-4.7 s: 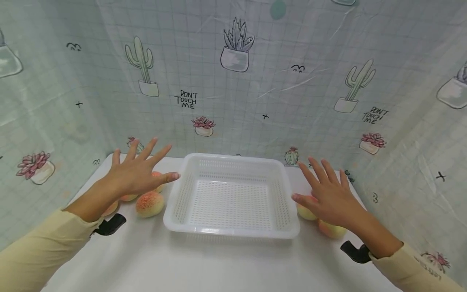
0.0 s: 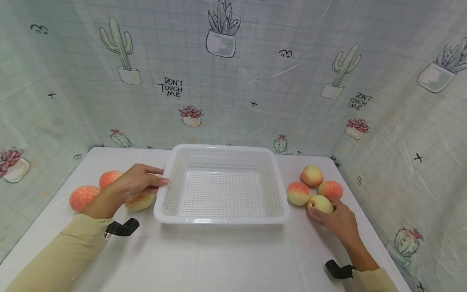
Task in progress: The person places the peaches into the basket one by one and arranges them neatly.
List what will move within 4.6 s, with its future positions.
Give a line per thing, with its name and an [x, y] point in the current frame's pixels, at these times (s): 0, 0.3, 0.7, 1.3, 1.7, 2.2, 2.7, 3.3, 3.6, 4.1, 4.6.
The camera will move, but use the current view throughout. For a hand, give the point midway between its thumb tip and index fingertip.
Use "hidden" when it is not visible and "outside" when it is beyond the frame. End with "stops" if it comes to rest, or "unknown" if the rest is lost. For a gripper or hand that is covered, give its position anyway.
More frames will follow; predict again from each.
yellow and pink peach: [320, 207] [321, 207] [325, 205] [327, 201] [325, 196] [322, 193] [314, 190] [302, 185] [296, 183] [286, 181] [277, 176]
right hand: [318, 205] [319, 204] [323, 203] [326, 199] [321, 194] [318, 191] [312, 186] [300, 181] [294, 180] [283, 179] [274, 175]

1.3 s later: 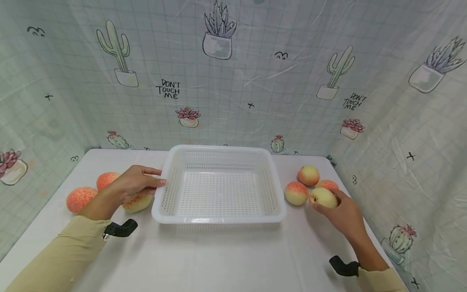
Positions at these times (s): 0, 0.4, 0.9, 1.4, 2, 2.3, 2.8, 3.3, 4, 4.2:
yellow and pink peach: [323, 200] [321, 195] [317, 192] [310, 189] [299, 184] [292, 182] [282, 180] [273, 176] [258, 170] [252, 169]
right hand: [322, 198] [317, 193] [314, 190] [308, 185] [296, 181] [290, 180] [279, 179] [270, 175] [254, 170] [247, 170]

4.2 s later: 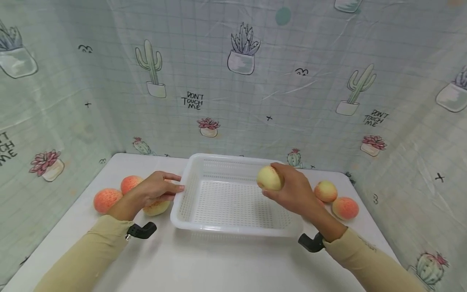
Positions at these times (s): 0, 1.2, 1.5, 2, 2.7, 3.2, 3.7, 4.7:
yellow and pink peach: [270, 179] [242, 172] [237, 170] [229, 168] [220, 171] [213, 174] [210, 176] [206, 182]
right hand: [265, 180] [237, 173] [232, 171] [224, 169] [216, 172] [210, 174] [207, 177] [201, 184]

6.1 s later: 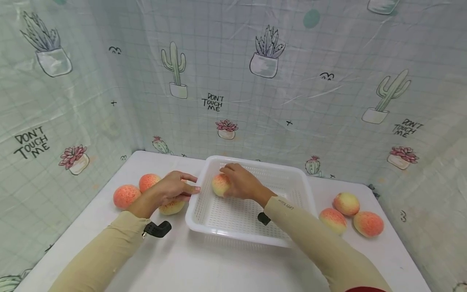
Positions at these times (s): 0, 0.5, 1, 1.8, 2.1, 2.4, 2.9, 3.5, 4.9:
yellow and pink peach: [333, 222] [333, 222] [333, 222] [333, 222] [333, 222] [333, 222] [333, 222] [335, 218] [339, 202]
right hand: [220, 184] [219, 185] [241, 174] [312, 179] [329, 190] [336, 201] [332, 213] [332, 213] [334, 200]

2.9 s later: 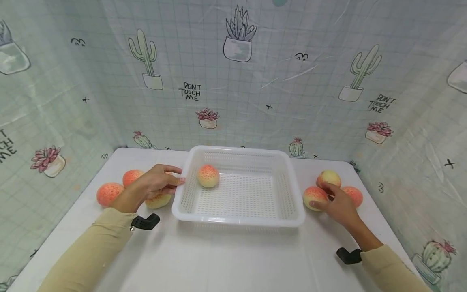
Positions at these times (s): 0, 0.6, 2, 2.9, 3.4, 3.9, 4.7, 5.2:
yellow and pink peach: [315, 199] [315, 198] [316, 182] [305, 177] [297, 172] [290, 171] [278, 166] [270, 166]
right hand: [315, 193] [314, 194] [314, 181] [303, 175] [295, 170] [288, 168] [277, 164] [267, 164]

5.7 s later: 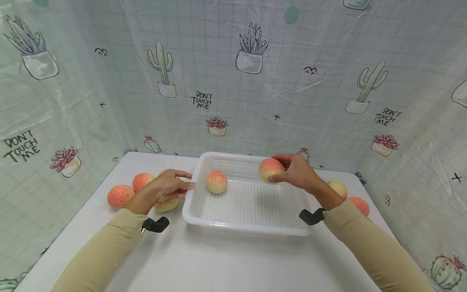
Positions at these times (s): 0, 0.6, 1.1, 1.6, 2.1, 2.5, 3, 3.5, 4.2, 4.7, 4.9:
yellow and pink peach: [271, 171] [265, 169] [260, 168] [254, 169] [250, 169] [248, 169] [246, 170] [244, 170] [242, 173] stops
right hand: [267, 171] [260, 169] [255, 167] [249, 168] [246, 168] [244, 168] [241, 168] [240, 168] [238, 172] stops

